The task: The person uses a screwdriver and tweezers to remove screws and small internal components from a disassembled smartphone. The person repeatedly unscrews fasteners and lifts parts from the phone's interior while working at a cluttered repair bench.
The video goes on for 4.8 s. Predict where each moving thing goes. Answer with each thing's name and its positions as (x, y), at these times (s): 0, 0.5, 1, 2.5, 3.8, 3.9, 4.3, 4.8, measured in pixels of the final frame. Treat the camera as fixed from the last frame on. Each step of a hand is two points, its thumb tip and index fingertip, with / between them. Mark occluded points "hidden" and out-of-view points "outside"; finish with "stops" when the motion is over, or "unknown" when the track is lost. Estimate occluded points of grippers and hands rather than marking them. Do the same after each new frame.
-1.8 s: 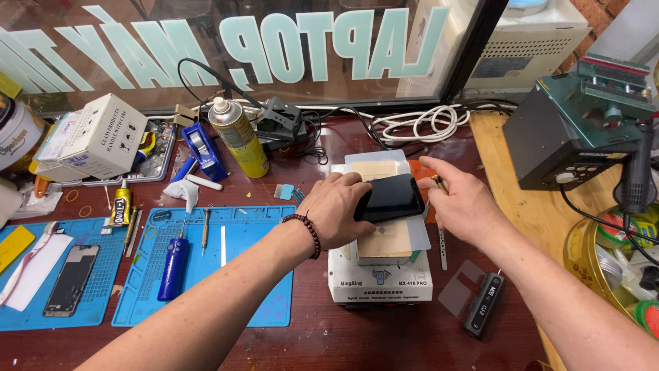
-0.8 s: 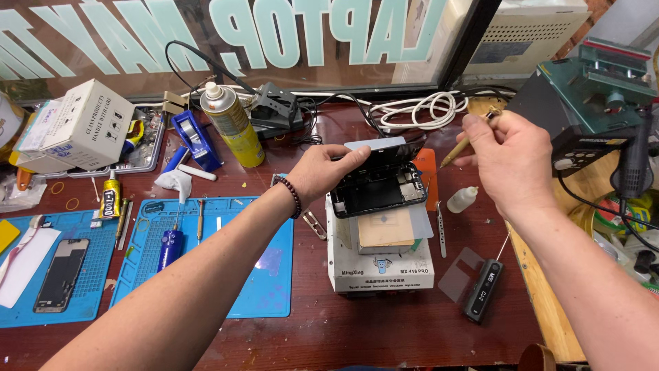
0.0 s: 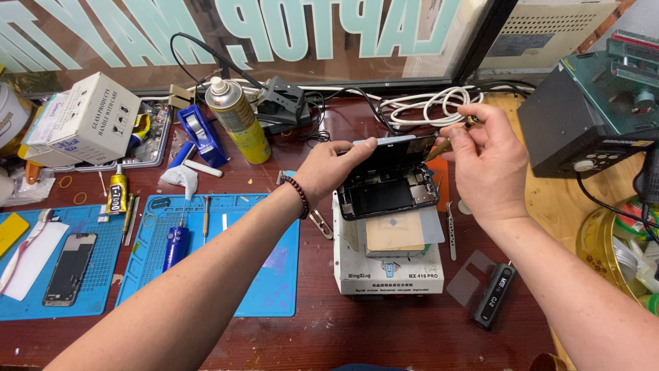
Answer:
brass precision screwdriver with dark cap: (445, 144) (441, 145) (435, 147) (434, 148) (431, 147) (431, 147) (472, 131) (359, 149)
left hand: (372, 142)/(366, 166) (372, 140)/(366, 161) (372, 139)/(368, 162) (372, 140)/(365, 161) (373, 140)/(366, 162) (373, 139)/(367, 162) (379, 208)/(372, 172) (355, 164)/(355, 149)
right hand: (452, 128)/(460, 111) (449, 131)/(456, 116) (441, 137)/(448, 119) (438, 138)/(441, 116) (431, 142)/(428, 119) (434, 140)/(428, 118) (485, 107)/(489, 84) (380, 128)/(384, 108)

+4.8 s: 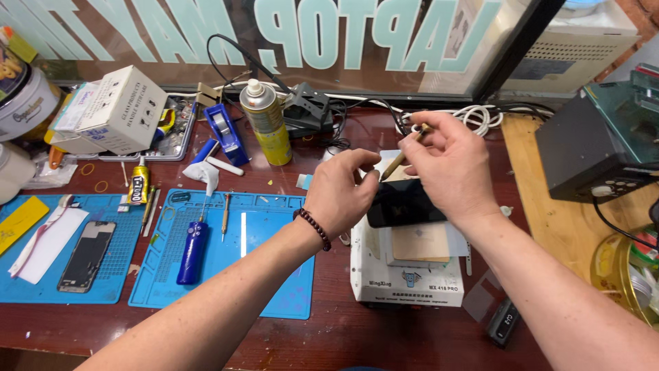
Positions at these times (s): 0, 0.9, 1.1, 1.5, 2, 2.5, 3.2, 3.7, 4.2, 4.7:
black smartphone with loose screen: (406, 203) (406, 203) (406, 203) (406, 203) (406, 203) (406, 203) (422, 199) (419, 198) stops
brass precision screwdriver with dark cap: (398, 160) (263, 227) (271, 231) stops
brass precision screwdriver with green-gold cap: (148, 206) (148, 206) (148, 206) (152, 203) (157, 199) (285, 151) (491, 213) (479, 199) (473, 192) (522, 162)
yellow T-7000 glue tube: (138, 184) (138, 184) (138, 184) (159, 178) (143, 184) stops
left hand: (377, 173)/(377, 159) (287, 237)/(270, 235) (220, 190)/(217, 186) (170, 204)/(163, 201) (171, 208)/(157, 200) (318, 151)/(311, 133) (387, 221)/(389, 184) (386, 220)/(389, 183) (391, 224)/(391, 185) (396, 194)/(385, 182)
right hand: (405, 140)/(410, 121) (327, 184)/(323, 176) (302, 179)/(301, 174) (305, 186)/(303, 183) (300, 187)/(298, 183) (317, 171)/(319, 150) (452, 204)/(450, 201) (443, 190)/(440, 184) (441, 187)/(437, 181) (488, 157)/(498, 153)

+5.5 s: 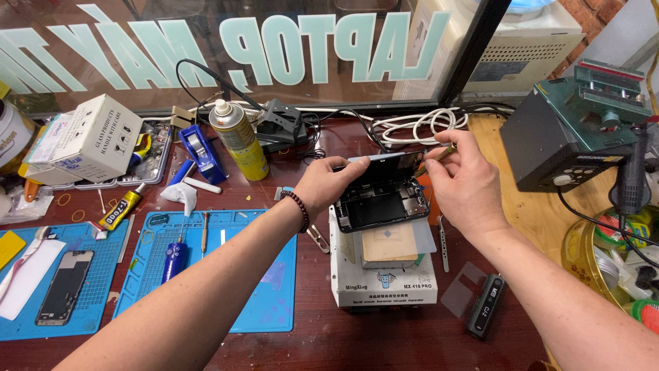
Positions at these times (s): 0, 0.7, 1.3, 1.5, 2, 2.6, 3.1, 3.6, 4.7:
black smartphone with loose screen: (381, 196) (381, 196) (381, 196) (381, 195) (381, 196) (381, 196) (381, 196) (384, 203) (387, 210)
brass precision screwdriver with green-gold cap: (437, 159) (430, 164) (423, 168) (423, 166) (423, 166) (422, 172) (438, 165) (440, 171) (397, 175)
left hand: (366, 161)/(358, 176) (366, 158)/(359, 174) (366, 158)/(359, 174) (366, 157)/(358, 173) (368, 158)/(360, 172) (365, 158)/(360, 174) (366, 157)/(360, 178) (376, 200)/(365, 182) (352, 188)/(347, 188)
right hand: (431, 161)/(440, 140) (425, 163)/(433, 143) (414, 164)/(430, 154) (415, 161)/(424, 150) (418, 167)/(428, 157) (419, 167)/(426, 158) (439, 167)/(441, 154) (464, 160)/(465, 149) (403, 168)/(409, 159)

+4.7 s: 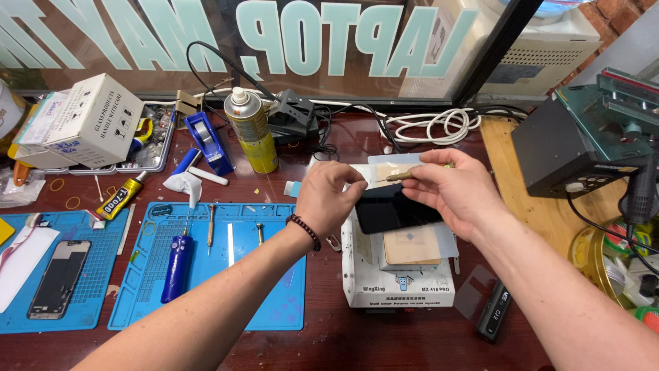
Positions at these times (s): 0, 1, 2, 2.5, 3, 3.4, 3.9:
brass precision screwdriver with green-gold cap: (410, 174) (450, 172) (474, 192) (487, 212) (447, 198) (436, 180) hidden
left hand: (363, 185)/(357, 185) (358, 196)/(360, 190) (390, 239)/(389, 188) (387, 222)/(381, 190) (383, 190)/(374, 186) (384, 190)/(379, 189) (379, 172)/(370, 183)
right hand: (417, 168)/(422, 159) (458, 165)/(465, 155) (455, 195)/(449, 179) (470, 209)/(468, 194) (451, 187)/(454, 175) (425, 193)/(435, 173) (438, 241)/(446, 232)

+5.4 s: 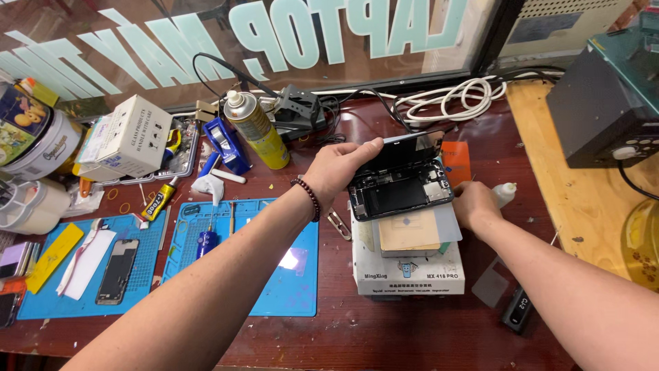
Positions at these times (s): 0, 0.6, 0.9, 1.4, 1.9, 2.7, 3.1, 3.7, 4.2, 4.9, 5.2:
curved metal tweezers: hidden (465, 186) (500, 178) (498, 203) (475, 172) (452, 178) (453, 179) (453, 177) (452, 176) (442, 178) (469, 174)
small metal cover plate: hidden hidden hidden hidden hidden hidden hidden hidden hidden (421, 173) (444, 170)
left hand: (376, 143)/(380, 161) (371, 143)/(376, 160) (375, 140)/(378, 158) (382, 138)/(385, 154) (389, 140)/(389, 156) (388, 140)/(390, 155) (390, 143)/(392, 157) (389, 141)/(391, 157) (389, 140)/(391, 156) (389, 142)/(392, 156) (398, 163)/(392, 164)
right hand: (450, 200)/(454, 191) (465, 198)/(464, 197) (491, 188)/(492, 191) (487, 215)/(493, 214) (488, 178)/(484, 178) (465, 179)/(463, 179) (466, 182)/(462, 179) (466, 181)/(462, 178) (464, 178)/(462, 177) (458, 182)/(453, 179) (496, 177)/(484, 173)

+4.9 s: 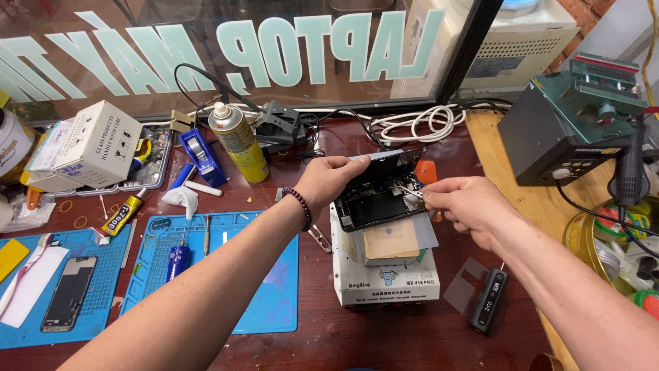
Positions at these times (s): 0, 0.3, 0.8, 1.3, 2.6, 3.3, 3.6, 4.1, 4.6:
curved metal tweezers: (416, 193) (441, 188) (474, 158) (446, 169) (440, 242) (444, 263) (444, 263) hidden hidden
small metal cover plate: (396, 189) (418, 185) (452, 147) (430, 168) (429, 175) (429, 175) (429, 175) hidden hidden
left hand: (366, 160)/(367, 173) (374, 179)/(368, 180) (374, 228)/(370, 191) (374, 231)/(369, 191) (355, 158)/(360, 176) (354, 152)/(361, 170) (349, 150)/(365, 168) (353, 147)/(368, 167) (354, 147)/(368, 170)
right hand: (426, 198)/(422, 195) (460, 193)/(449, 190) (485, 165)/(480, 162) (454, 171)/(453, 171) (443, 251)/(442, 244) (449, 249)/(454, 248) (450, 200)/(452, 191) (393, 192)/(392, 170) (385, 196)/(380, 180)

